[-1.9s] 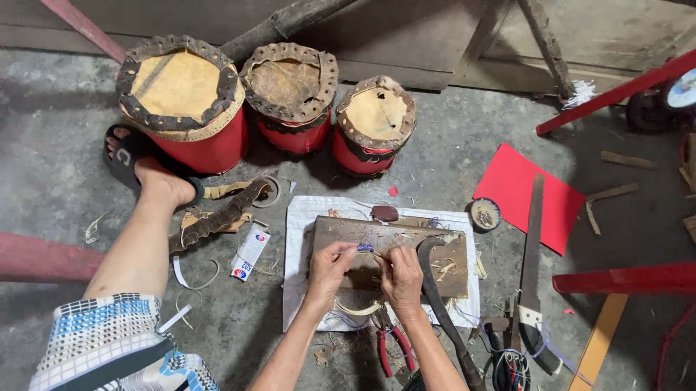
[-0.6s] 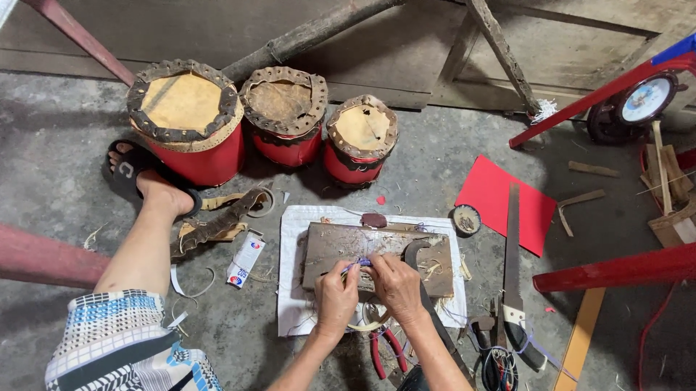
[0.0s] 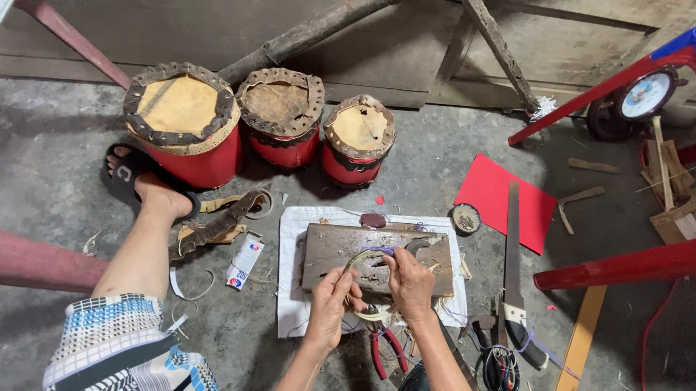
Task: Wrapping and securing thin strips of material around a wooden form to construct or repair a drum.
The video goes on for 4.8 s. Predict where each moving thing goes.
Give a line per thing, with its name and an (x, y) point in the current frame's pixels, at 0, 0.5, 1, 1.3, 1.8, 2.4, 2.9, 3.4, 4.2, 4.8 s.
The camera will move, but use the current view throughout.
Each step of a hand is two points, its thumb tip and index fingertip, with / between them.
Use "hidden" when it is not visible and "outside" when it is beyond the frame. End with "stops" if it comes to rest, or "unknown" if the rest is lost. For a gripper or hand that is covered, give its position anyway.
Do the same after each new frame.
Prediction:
bamboo ring with purple tie: (371, 282) (369, 292) (368, 294) (368, 294) (366, 291) (376, 276) (369, 279) (362, 312) (367, 317) (345, 298)
left hand: (353, 275)/(358, 275) (356, 278)/(353, 285) (344, 273)/(353, 282) (341, 275)/(351, 287) (337, 277)/(348, 285) (356, 286)/(362, 280) (359, 296)/(354, 282) (362, 282)/(366, 277) (354, 278)/(366, 277) (315, 271)/(328, 269)
right hand: (386, 256)/(395, 266) (381, 262)/(385, 264) (380, 263)/(381, 256) (385, 265)/(380, 256) (381, 263)/(385, 275) (410, 250)/(402, 272) (405, 263)/(396, 281) (378, 275)/(380, 297) (377, 277)/(385, 301) (380, 282)/(367, 283)

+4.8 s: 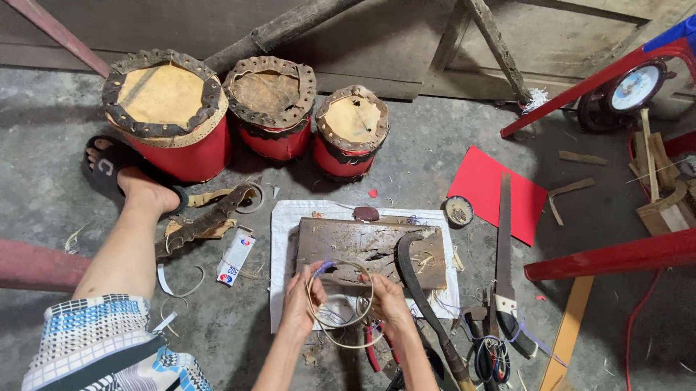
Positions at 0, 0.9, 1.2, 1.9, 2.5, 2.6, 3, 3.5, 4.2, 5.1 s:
bamboo ring with purple tie: (339, 293) (324, 280) stops
thin bamboo strip: (352, 317) (409, 310) (385, 303) (356, 310) (359, 321) (358, 325) (358, 329) (356, 335) (362, 339) (376, 334)
left hand: (309, 266)/(322, 264) (316, 283)/(324, 265) (316, 272)/(338, 270) (348, 269)/(352, 281) (362, 291)/(345, 308) (357, 288)/(343, 306) (361, 290)/(350, 306) (361, 304)/(346, 323) (363, 300)/(354, 322) (376, 317)/(361, 323)
right hand: (374, 276)/(361, 277) (463, 292)/(465, 287) (448, 281)/(462, 267) (389, 301)/(371, 278) (402, 326)/(370, 293) (400, 325)/(368, 294) (397, 325)/(367, 300) (392, 322)/(368, 303) (379, 305)/(387, 320) (397, 302)/(402, 317)

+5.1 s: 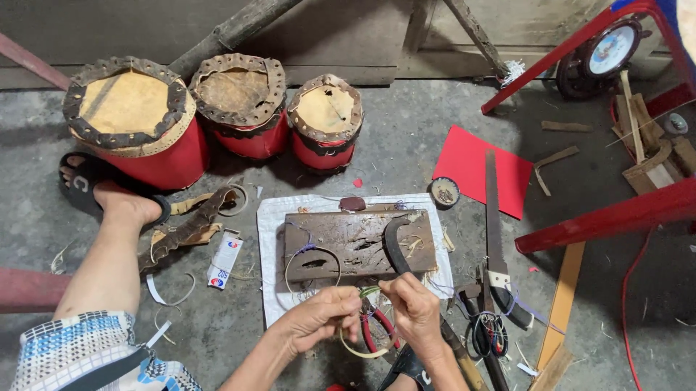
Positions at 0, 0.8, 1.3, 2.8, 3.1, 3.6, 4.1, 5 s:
bamboo ring with purple tie: (312, 274) (312, 274) (312, 274) (312, 274) (317, 274) (334, 251) stops
thin bamboo strip: (367, 321) (370, 329) (365, 336) (348, 314) (364, 299) (345, 260) (338, 256) (337, 256)
left hand: (365, 305)/(351, 312) (357, 299)/(360, 316) (348, 299)/(351, 302) (327, 267)/(321, 257) (291, 269)/(289, 270) (309, 243)/(311, 246) (317, 257)/(316, 249) (323, 268)/(315, 246)
right hand: (385, 288)/(391, 302) (390, 293)/(389, 298) (385, 298)/(385, 311) (377, 292)/(369, 297) (384, 283)/(386, 290) (372, 254)/(371, 255) (363, 251)/(365, 252) (368, 260)/(364, 254)

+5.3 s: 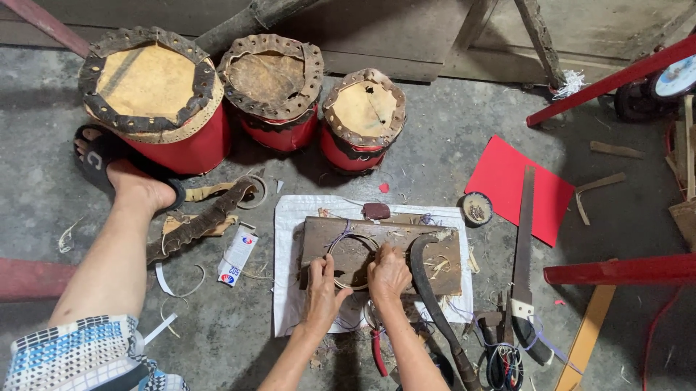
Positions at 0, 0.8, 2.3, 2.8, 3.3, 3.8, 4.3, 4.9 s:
left hand: (356, 289)/(328, 249) (353, 289)/(332, 251) (350, 292)/(341, 236) (348, 295)/(344, 238) (349, 295)/(348, 237) (351, 298)/(351, 239) stops

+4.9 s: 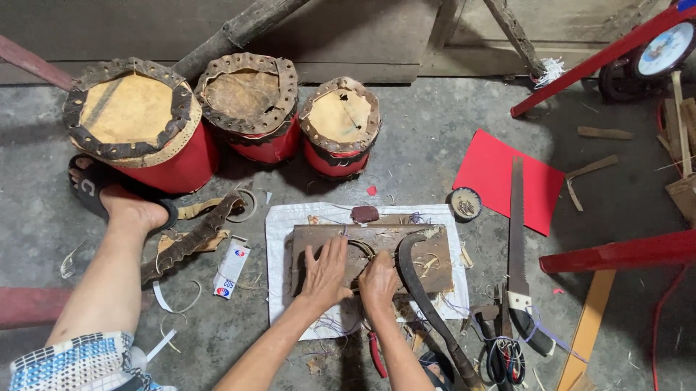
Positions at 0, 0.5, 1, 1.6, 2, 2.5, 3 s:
left hand: (350, 298)/(344, 241) (350, 296)/(350, 238) (351, 295)/(349, 239) (352, 293)/(356, 250) (353, 295)/(362, 255) (361, 293)/(363, 254) (364, 295)/(363, 256)

